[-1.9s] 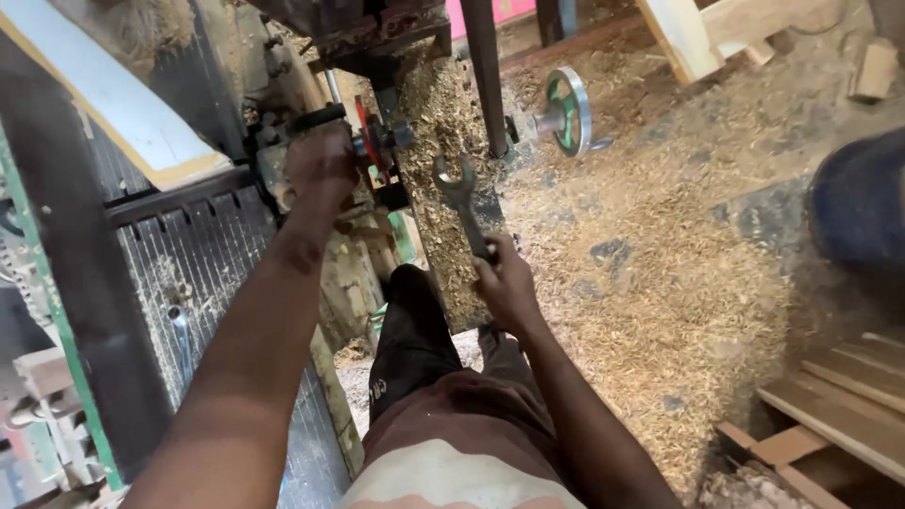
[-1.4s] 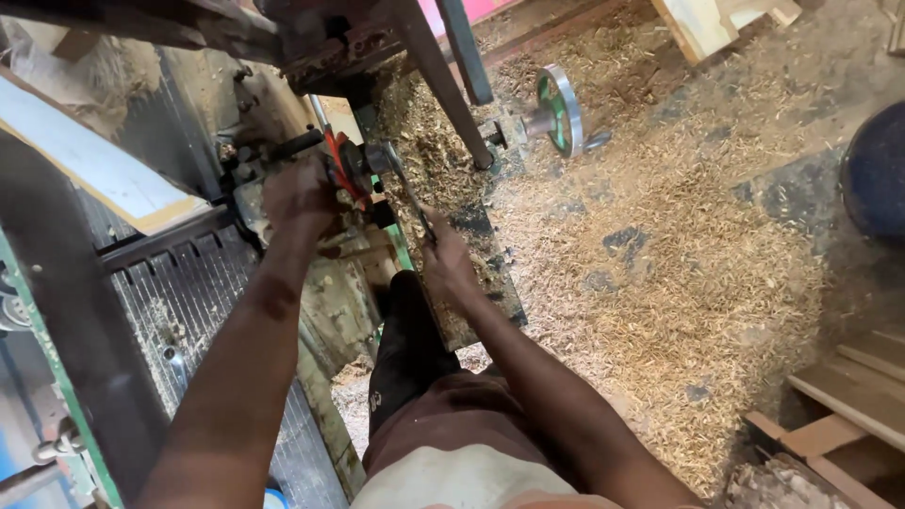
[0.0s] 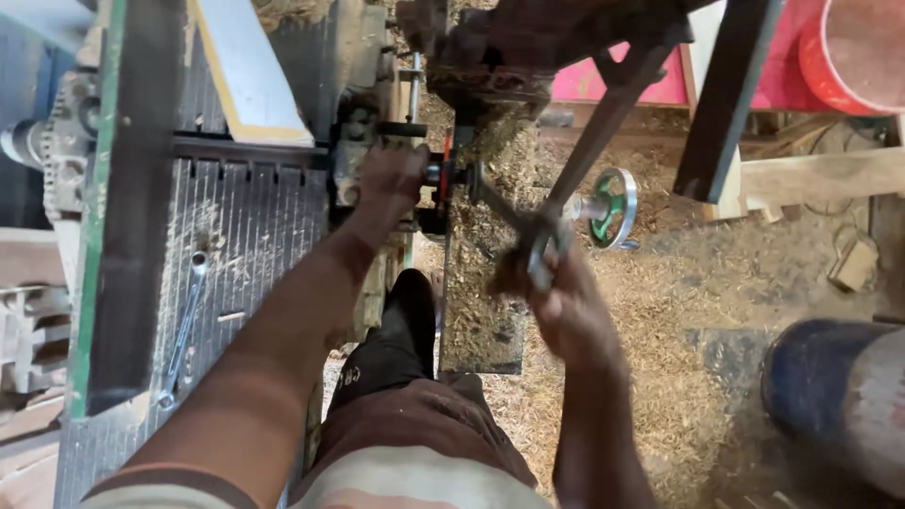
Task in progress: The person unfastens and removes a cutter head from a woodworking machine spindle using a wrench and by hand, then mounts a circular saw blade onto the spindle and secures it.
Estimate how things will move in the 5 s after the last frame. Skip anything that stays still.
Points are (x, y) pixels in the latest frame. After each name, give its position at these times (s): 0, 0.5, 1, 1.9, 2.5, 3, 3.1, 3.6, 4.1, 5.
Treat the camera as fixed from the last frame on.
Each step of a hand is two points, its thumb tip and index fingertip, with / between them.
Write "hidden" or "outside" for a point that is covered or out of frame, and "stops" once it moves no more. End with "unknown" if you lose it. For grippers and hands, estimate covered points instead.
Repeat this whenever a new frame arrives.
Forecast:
large open-ended wrench: (518, 226) (497, 150) (494, 309) (499, 251) (506, 272) (499, 125) (507, 107) (542, 114) (517, 291) (505, 285)
metal hex nut: (474, 177) (475, 174) (475, 174) (475, 174) (485, 181) (471, 183) (472, 180) (474, 178) (474, 178) (497, 186)
left hand: (416, 168)/(416, 166) (412, 167)/(415, 168) (412, 181)/(417, 174) (418, 174)/(415, 161) (417, 173)/(419, 163) (406, 177)/(415, 165) (405, 171)/(415, 165) (405, 164)/(416, 160) (416, 176)/(419, 157) (408, 198)/(413, 173)
right hand: (542, 297)/(527, 221) (490, 126)/(497, 149) (493, 324)/(478, 314) (490, 305)/(503, 255) (504, 277)/(499, 243) (475, 131)/(487, 153) (481, 112)/(492, 145) (520, 121)/(519, 150) (512, 285)/(514, 273) (495, 282)/(501, 273)

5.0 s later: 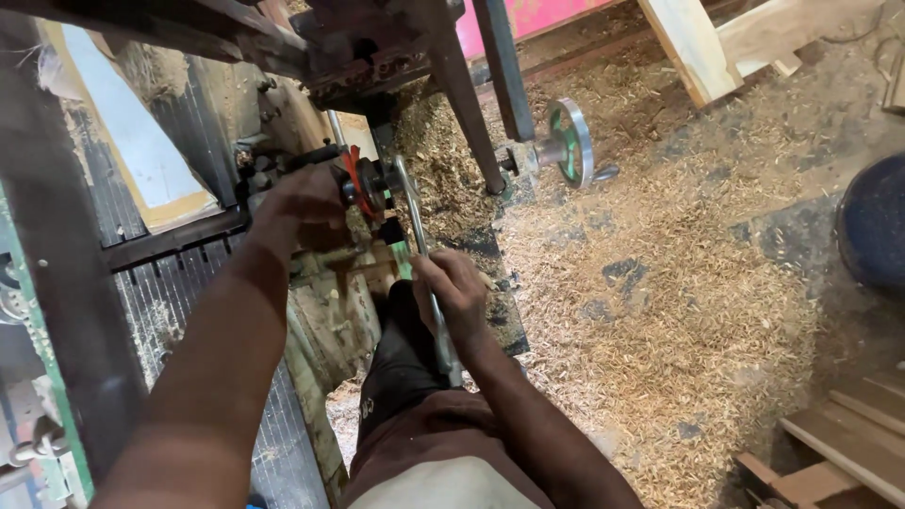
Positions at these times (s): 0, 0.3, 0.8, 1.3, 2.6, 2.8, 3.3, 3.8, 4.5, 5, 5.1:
large open-ended wrench: (426, 269) (415, 262) (405, 253) (399, 210) (420, 235) (407, 231) (415, 244) (411, 267) (416, 265) (420, 264) (437, 281)
metal hex nut: (394, 175) (390, 169) (391, 179) (400, 193) (396, 195) (396, 195) (406, 191) (406, 174) (393, 173) (398, 172) (403, 171)
left hand: (334, 222)/(334, 196) (336, 218)/(341, 202) (347, 212)/(349, 203) (344, 213)/(339, 213) (354, 222)/(347, 198) (348, 226)/(355, 206) (336, 226)/(330, 204) (351, 192)/(352, 179) (346, 199)/(341, 174) (347, 203)/(344, 181) (353, 203)/(353, 186)
right hand: (416, 269)/(415, 259) (405, 266)/(405, 251) (394, 246)/(386, 235) (365, 195)/(378, 210) (383, 225)/(385, 217) (376, 228)/(377, 215) (383, 237)/(386, 228) (391, 254)/(388, 243) (406, 271)/(403, 250) (414, 268)/(407, 250) (415, 256)/(410, 245)

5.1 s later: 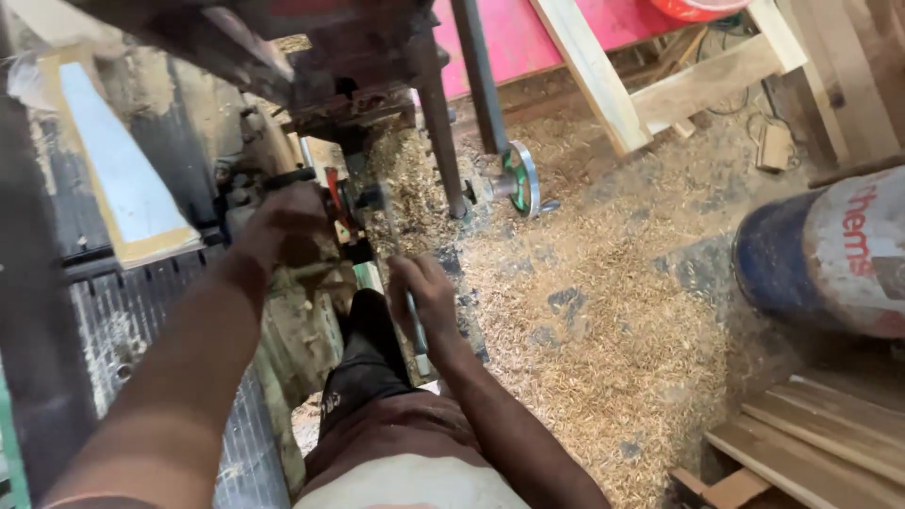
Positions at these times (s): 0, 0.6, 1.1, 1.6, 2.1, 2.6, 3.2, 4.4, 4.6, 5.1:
metal hex nut: (372, 197) (372, 197) (381, 215) (379, 209) (380, 209) (373, 205) (375, 210) stops
left hand: (322, 227)/(321, 212) (317, 227)/(308, 220) (331, 235)/(319, 231) (328, 228)/(312, 225) (333, 232)/(312, 225) (317, 225)/(308, 225) (322, 225)/(308, 231) (313, 232)/(314, 223) stops
right hand: (389, 274)/(386, 264) (415, 310)/(397, 290) (360, 215)/(370, 199) (365, 196)/(364, 189) (374, 196)/(379, 186) (367, 201)/(368, 183) (365, 194)/(359, 185) (388, 168)/(363, 177) (392, 172)/(371, 194) (369, 198)/(364, 197)

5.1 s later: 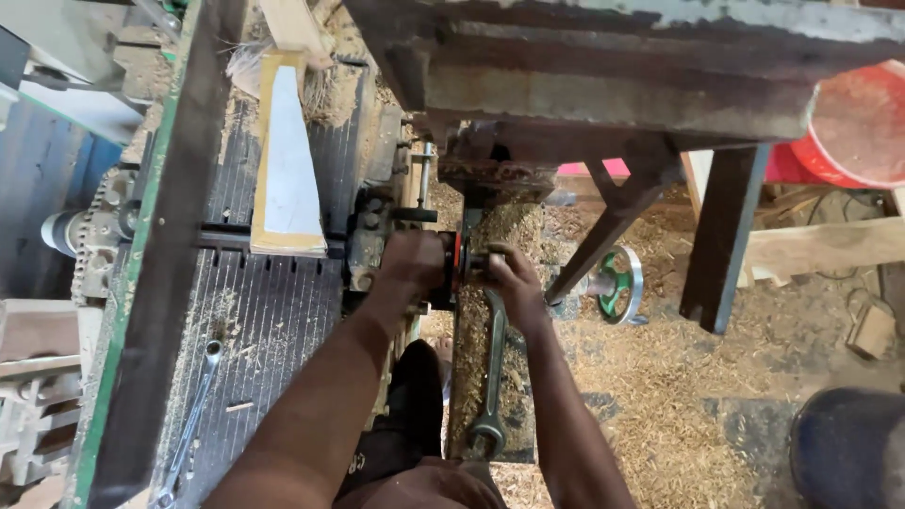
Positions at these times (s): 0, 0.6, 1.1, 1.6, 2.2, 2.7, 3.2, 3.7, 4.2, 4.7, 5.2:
red cutter head: (457, 260) (457, 260) (457, 260) (457, 260) (457, 260) (457, 260) (457, 260) (457, 260) (462, 260) (455, 260) (488, 263)
metal hex nut: (493, 264) (492, 262) (495, 259) (500, 251) (460, 341) (430, 418) (391, 469) hidden hidden hidden hidden
round metal flange washer: (465, 262) (465, 262) (465, 262) (465, 262) (465, 262) (476, 263) (504, 268) (369, 463) outside outside outside
left hand: (442, 267)/(434, 258) (446, 261)/(432, 260) (443, 248)/(433, 253) (428, 257)/(430, 251) (417, 339)/(415, 312) (427, 404)/(433, 391) (404, 448)/(413, 430) (352, 435)/(386, 421) (338, 494)/(369, 482) (355, 495)/(385, 488) (339, 489)/(370, 479)
right hand: (503, 256)/(494, 249) (498, 244)/(482, 238) (499, 250)/(491, 239) (501, 231)/(490, 231) (468, 332)/(457, 324) (468, 273)/(470, 233) (496, 283)/(500, 251) (434, 319)/(464, 263) (448, 297)/(458, 222) (445, 290)/(440, 235) (479, 296)/(479, 231)

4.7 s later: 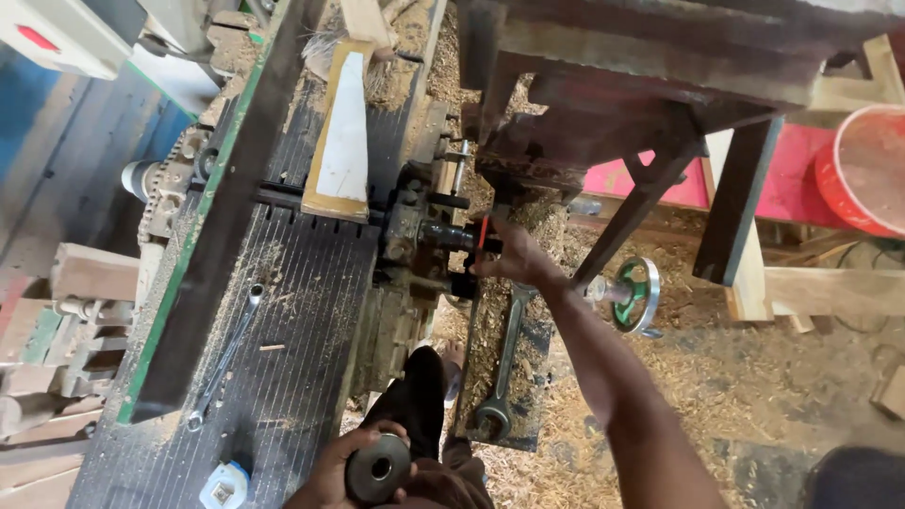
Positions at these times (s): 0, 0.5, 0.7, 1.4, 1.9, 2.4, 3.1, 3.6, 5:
large open-ended wrench: (508, 351) (508, 351) (508, 351) (508, 351) (508, 351) (508, 351) (508, 351) (508, 351) (269, 413)
red cutter head: (482, 242) (513, 246) (513, 247) (351, 310) (286, 312) (306, 334) stops
metal hex nut: hidden hidden hidden hidden hidden hidden (265, 388) (247, 402) (273, 341)
round metal flange washer: (379, 468) (363, 464) (359, 465) (349, 454) (317, 456) (383, 419) (303, 437) (259, 444) (259, 444)
left hand: (371, 435)/(398, 435) (357, 428)/(384, 427) (357, 430)/(381, 426) (347, 413)/(378, 413) (306, 403)/(351, 401) (372, 367)/(400, 361) (271, 410)/(263, 374) (255, 416)/(252, 378) (233, 415)/(253, 401)
right hand: (471, 266)/(472, 216) (503, 272)/(508, 216) (515, 271)/(506, 222) (356, 337)/(340, 285) (324, 341)/(281, 295) (388, 464)/(388, 373) (325, 456)/(311, 398) (355, 398)/(355, 379) (250, 469)/(266, 432)

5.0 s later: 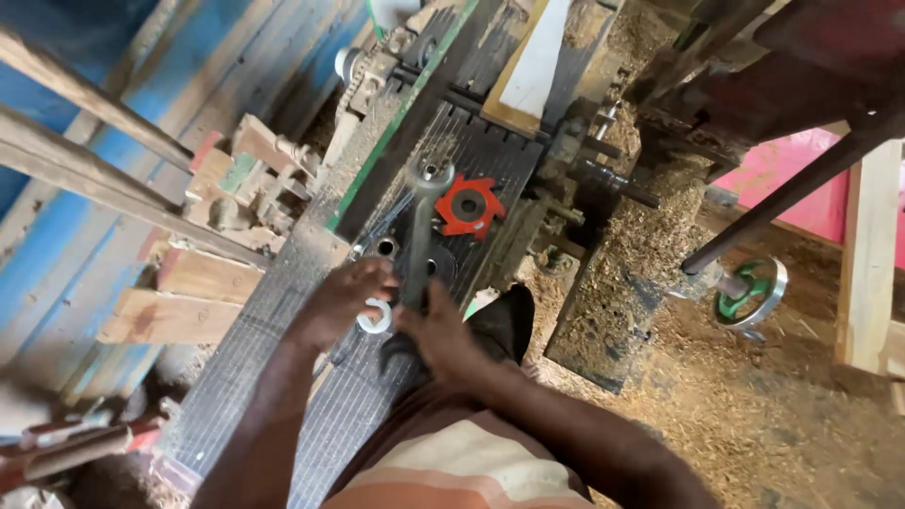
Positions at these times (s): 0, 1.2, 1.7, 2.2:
large open-ended wrench: (416, 271) (383, 317) hidden hidden
left hand: (379, 273)/(389, 271) (401, 320)/(377, 302) (574, 410)/(563, 387) (673, 367)/(658, 351)
right hand: (392, 313)/(404, 292) outside outside outside

